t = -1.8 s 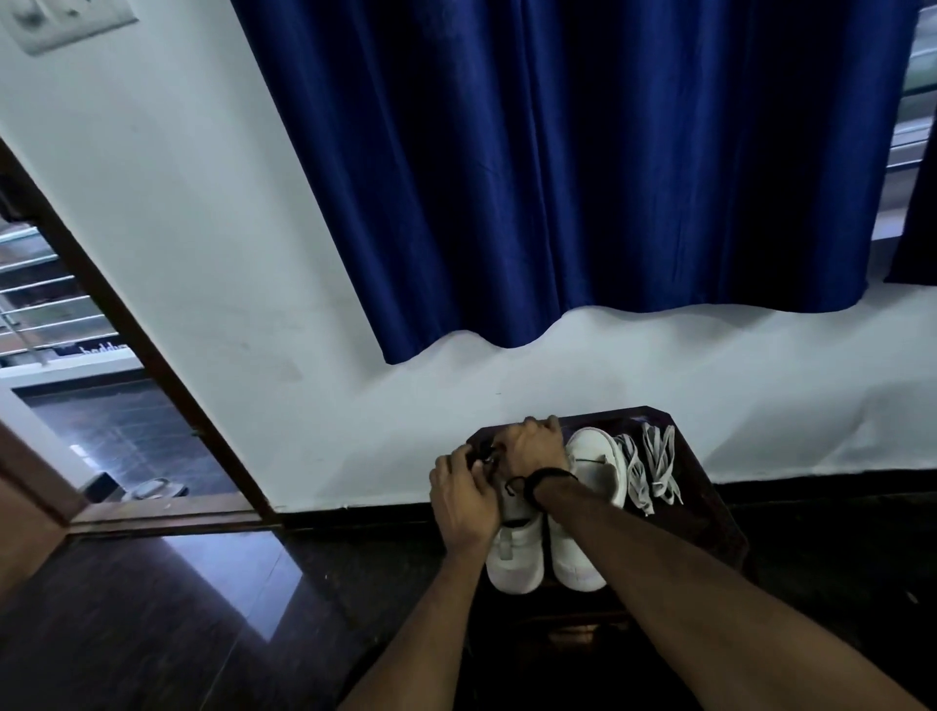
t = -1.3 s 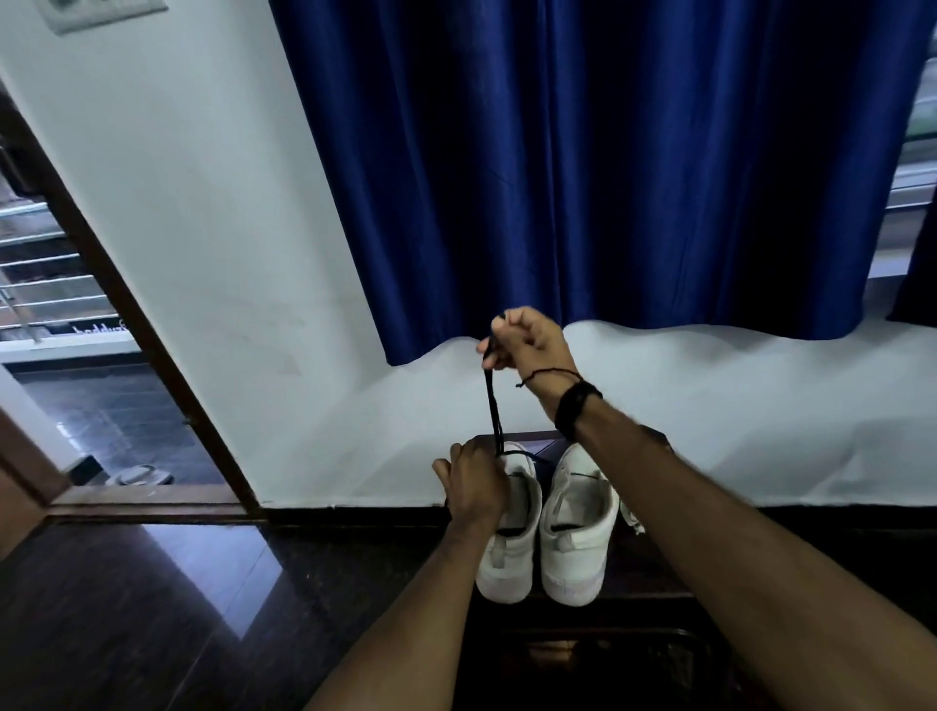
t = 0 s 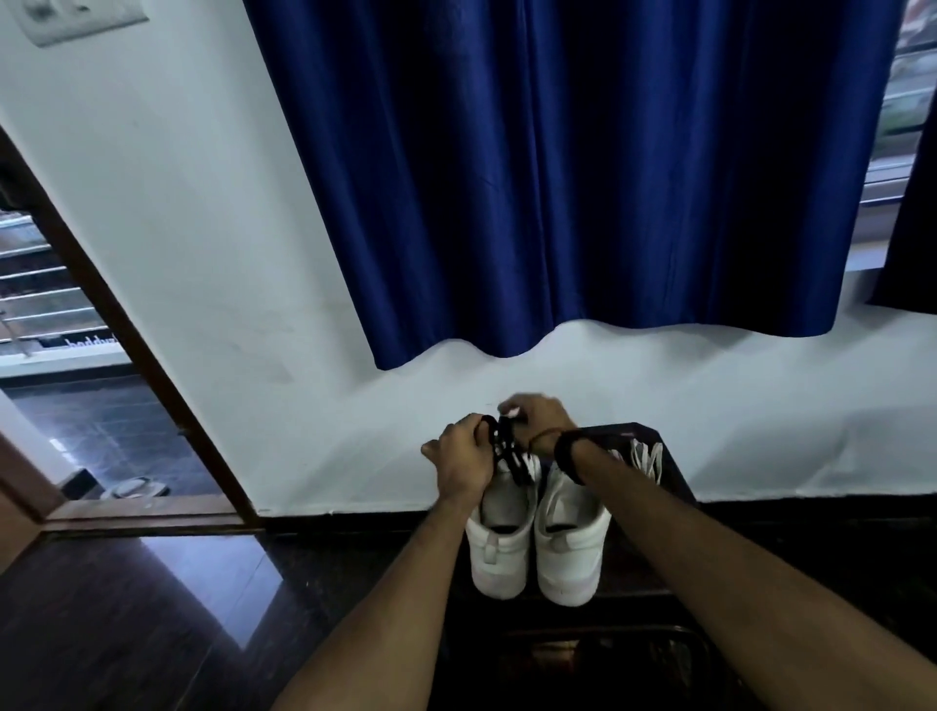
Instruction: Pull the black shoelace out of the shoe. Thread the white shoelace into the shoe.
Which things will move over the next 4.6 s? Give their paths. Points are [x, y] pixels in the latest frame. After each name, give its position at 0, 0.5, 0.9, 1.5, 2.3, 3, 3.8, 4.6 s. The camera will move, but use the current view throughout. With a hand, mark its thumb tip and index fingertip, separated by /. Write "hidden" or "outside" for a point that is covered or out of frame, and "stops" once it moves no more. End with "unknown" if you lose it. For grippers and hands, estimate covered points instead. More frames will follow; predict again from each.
black shoelace: [505, 440] [494, 385] [447, 359] [316, 473] [373, 700] hidden hidden hidden
white sneaker: [501, 528] [507, 523] [498, 520] [498, 520] [498, 520] [498, 520] [504, 499] [500, 501]
white sneaker: [571, 531] [571, 531] [571, 531] [571, 531] [571, 531] [571, 531] [569, 513] [568, 507]
white shoelace: [617, 486] [617, 486] [617, 486] [617, 486] [617, 486] [617, 486] [617, 486] [603, 457]
left hand: [474, 426]/[489, 433] [475, 478]/[459, 458] [483, 460]/[456, 429] [308, 449]/[339, 454] [358, 694]/[359, 701] [393, 530]/[393, 522] [539, 495]/[514, 490] [537, 514]/[520, 508]
right hand: [512, 423]/[502, 414] [511, 362]/[491, 360] [453, 318]/[434, 326] [332, 462]/[334, 473] [384, 710]/[375, 684] [390, 532]/[374, 517] [577, 495]/[589, 481] [603, 480]/[597, 475]

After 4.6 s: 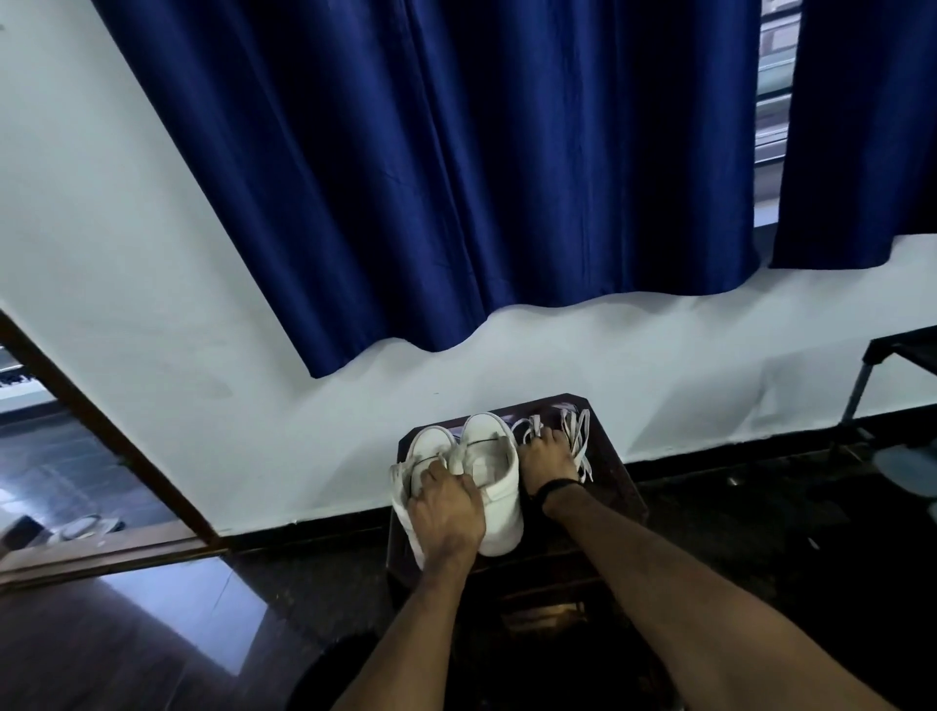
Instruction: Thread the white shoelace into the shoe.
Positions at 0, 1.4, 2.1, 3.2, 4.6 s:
white sneaker: [492, 481] [491, 506] [491, 506] [491, 506] [499, 478]
white shoelace: [530, 430] [532, 486] [556, 456] [490, 388] [543, 499]
left hand: [469, 492]/[452, 488] [473, 355]/[479, 377] [572, 386]/[582, 392] [465, 390]/[466, 416] [474, 460]/[468, 459]
right hand: [531, 451]/[529, 448] [502, 370]/[498, 382] [542, 305]/[541, 311] [527, 368]/[517, 385] [500, 413]/[492, 416]

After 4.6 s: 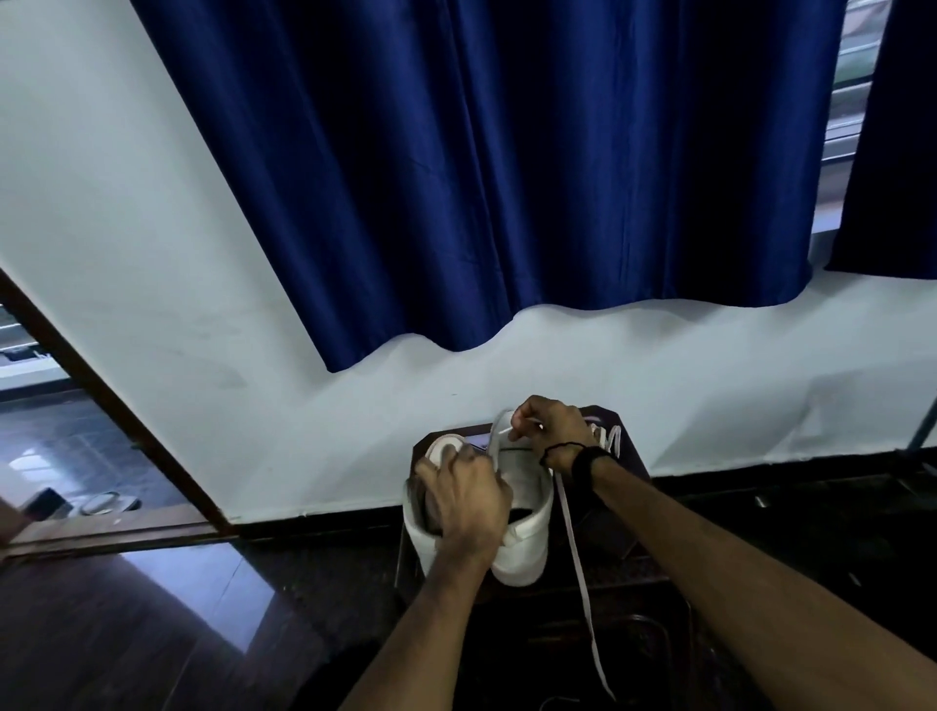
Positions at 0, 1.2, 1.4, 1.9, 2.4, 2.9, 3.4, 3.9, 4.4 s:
white sneaker: [521, 506] [547, 506] [544, 509] [541, 506] [535, 499] [523, 498] [521, 498] [511, 511] [511, 511]
white shoelace: [568, 528] [595, 539] [589, 531] [583, 520] [583, 535] [588, 568] [544, 487] [538, 457] [547, 508]
left hand: [494, 480]/[487, 478] [514, 484]/[524, 455] [511, 479]/[509, 452] [509, 475]/[508, 448] [498, 468]/[494, 451] [487, 486]/[488, 460] [484, 480]/[472, 449] [527, 415]/[518, 392] [434, 381]/[442, 425]
right hand: [524, 429]/[515, 432] [532, 432]/[515, 434] [526, 433]/[515, 435] [517, 427]/[503, 401] [522, 440]/[510, 420] [495, 452]/[515, 455] [489, 354]/[493, 369] [504, 370]/[504, 379] [552, 445]/[566, 467]

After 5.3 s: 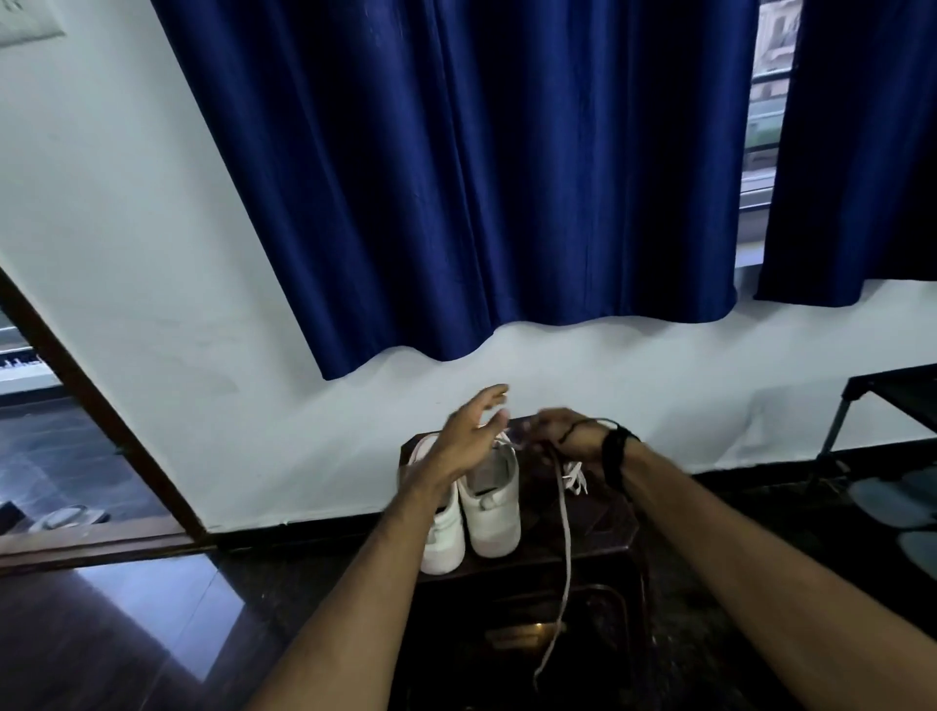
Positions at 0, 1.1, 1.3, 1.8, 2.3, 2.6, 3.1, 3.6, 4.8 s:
white shoelace: [561, 491] [524, 430] [515, 426] [497, 470] [540, 478] [547, 456] [547, 477] [546, 500] [544, 507]
left hand: [505, 413]/[509, 394] [445, 420]/[448, 445] [465, 409]/[466, 428] [475, 423]/[473, 436] [504, 418]/[501, 426] [501, 416]/[498, 429] [502, 417]/[491, 435] [498, 442]/[495, 453] [500, 442]/[501, 447]
right hand: [523, 430]/[518, 438] [586, 340]/[571, 360] [587, 404]/[605, 396] [487, 436]/[485, 439] [484, 394]/[486, 423] [513, 408]/[513, 420] [513, 424]/[508, 428] [530, 438]/[524, 439] [511, 443]/[500, 440]

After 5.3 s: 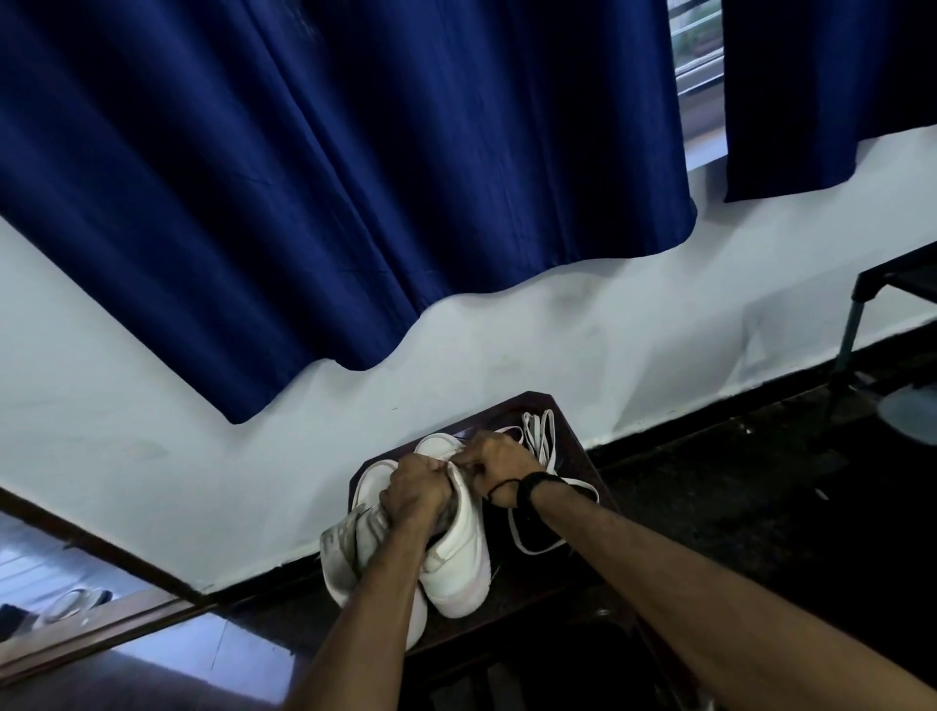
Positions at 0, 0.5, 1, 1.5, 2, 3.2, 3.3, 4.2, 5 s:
white sneaker: [454, 531] [444, 538] [421, 561] [421, 561] [421, 561] [421, 561] [421, 561] [421, 561] [426, 537]
white shoelace: [517, 528] [479, 443] [398, 475] [371, 463] [325, 466] [348, 473] [351, 474] [339, 464] [305, 416]
left hand: [443, 466]/[443, 466] [407, 456]/[422, 454] [398, 465]/[394, 470] [366, 467]/[369, 458] [292, 430]/[311, 420] [309, 420]/[320, 408] [297, 398]/[317, 405] [317, 383]/[313, 369] [230, 288]/[246, 282]
right hand: [475, 477]/[465, 478] [450, 481]/[455, 483] [411, 450]/[409, 468] [373, 453]/[370, 471] [337, 409]/[321, 404] [328, 371]/[325, 376] [333, 379]/[325, 374] [319, 392]/[293, 379] [409, 596]/[398, 545]

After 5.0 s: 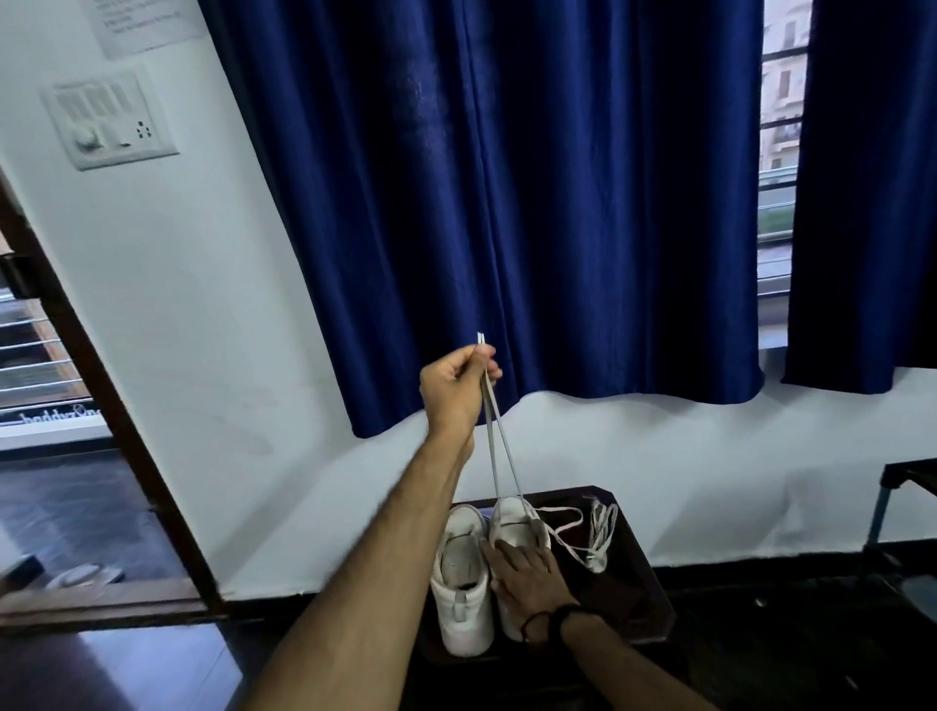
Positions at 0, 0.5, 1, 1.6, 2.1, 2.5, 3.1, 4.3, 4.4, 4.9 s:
white sneaker: [517, 561] [517, 568] [521, 573] [518, 569] [515, 564] [514, 563] [520, 572] [524, 567] [524, 558] [513, 539]
white shoelace: [498, 437] [486, 394] [486, 483] [488, 493] [494, 477] [501, 460] [493, 478] [573, 636] stops
left hand: [483, 352]/[491, 351] [463, 263]/[471, 266] [380, 401]/[344, 386] [493, 460]/[488, 483] [484, 443]/[480, 450] [489, 387]/[499, 406] [477, 432]/[470, 455] [517, 575]/[522, 590] [516, 571]/[510, 572] [538, 572]/[522, 589]
right hand: [496, 604]/[487, 566] [498, 511]/[525, 492] [497, 478]/[501, 505] [484, 504]/[506, 485] [489, 556]/[499, 524] [489, 565]/[501, 527] [563, 497]/[555, 514] [524, 545]/[511, 543] [525, 533]/[519, 546] [515, 535]/[512, 557]

